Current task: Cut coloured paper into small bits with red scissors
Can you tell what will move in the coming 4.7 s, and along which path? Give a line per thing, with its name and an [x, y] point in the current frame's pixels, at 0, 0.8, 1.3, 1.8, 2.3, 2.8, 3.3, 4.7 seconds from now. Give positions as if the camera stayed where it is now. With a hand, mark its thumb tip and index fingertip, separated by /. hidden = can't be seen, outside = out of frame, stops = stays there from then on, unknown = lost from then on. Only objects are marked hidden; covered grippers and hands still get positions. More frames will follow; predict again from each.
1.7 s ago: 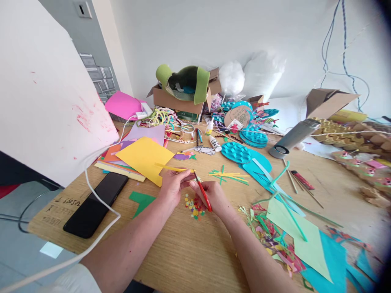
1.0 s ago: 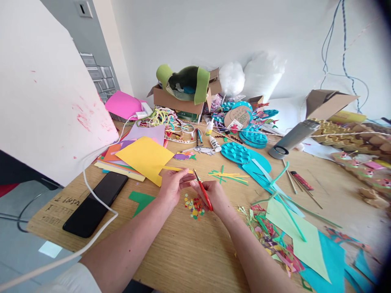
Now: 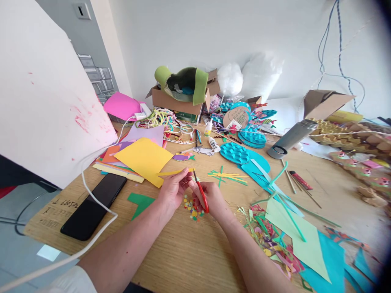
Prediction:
left hand: [189, 169]/[188, 171] [192, 171]/[192, 173] [193, 173]/[193, 175] [193, 173]/[193, 175] [193, 173]/[194, 176] [192, 172]/[192, 174] [190, 168]/[190, 173] [192, 171]/[193, 175]

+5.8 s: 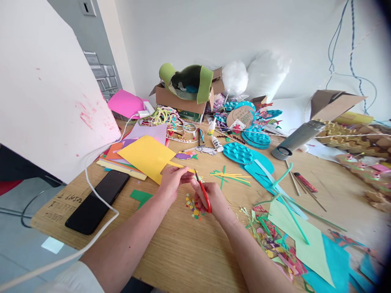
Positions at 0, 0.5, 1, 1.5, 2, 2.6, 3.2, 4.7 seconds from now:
yellow paper strip: [180, 166] [179, 166] [178, 170] [178, 170] [180, 172] [182, 174] [182, 174] [178, 166]

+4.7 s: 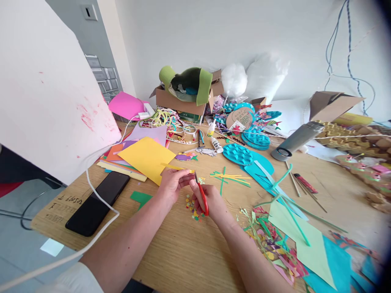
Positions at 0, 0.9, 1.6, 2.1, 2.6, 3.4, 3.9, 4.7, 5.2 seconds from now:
yellow paper strip: [178, 168] [178, 168] [178, 168] [178, 168] [178, 168] [181, 176] stops

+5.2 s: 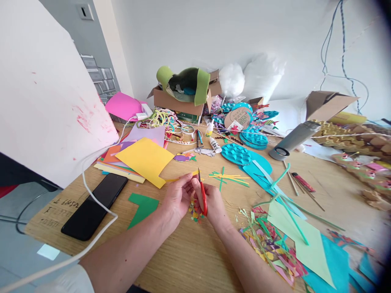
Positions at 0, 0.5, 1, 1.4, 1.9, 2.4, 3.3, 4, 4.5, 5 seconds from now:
yellow paper strip: [181, 177] [177, 172] [178, 170] [179, 170] [178, 170] [178, 170] [178, 170] [181, 176] [182, 180] [183, 179]

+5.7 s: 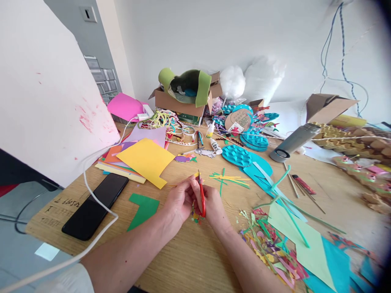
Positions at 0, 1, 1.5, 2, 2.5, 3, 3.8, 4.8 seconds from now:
yellow paper strip: [184, 180] [178, 171] [178, 171] [178, 171] [179, 171] [179, 171] [182, 171] [187, 177]
left hand: [195, 177]/[196, 177] [191, 173]/[190, 172] [194, 175]/[194, 177] [194, 175]/[194, 177] [193, 175]/[193, 176] [190, 171]/[189, 172] [188, 170]/[186, 170] [195, 176]/[194, 177]

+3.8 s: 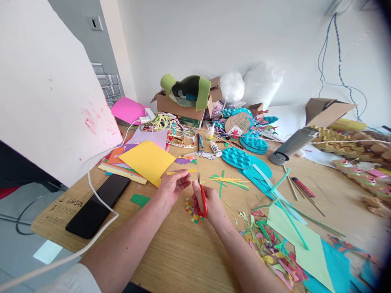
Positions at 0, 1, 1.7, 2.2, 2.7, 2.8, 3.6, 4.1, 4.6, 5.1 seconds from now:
yellow paper strip: [182, 172] [187, 179] [188, 179] [185, 176] [181, 173] [181, 173] [181, 172] [181, 172] [183, 173] [186, 177]
left hand: [189, 172]/[186, 171] [195, 178]/[194, 178] [195, 178]/[195, 179] [191, 177]/[191, 175] [189, 176]/[187, 174] [190, 176]/[187, 174] [190, 176]/[187, 174] [190, 176]/[188, 174] [190, 174]/[190, 172] [192, 176]/[192, 176]

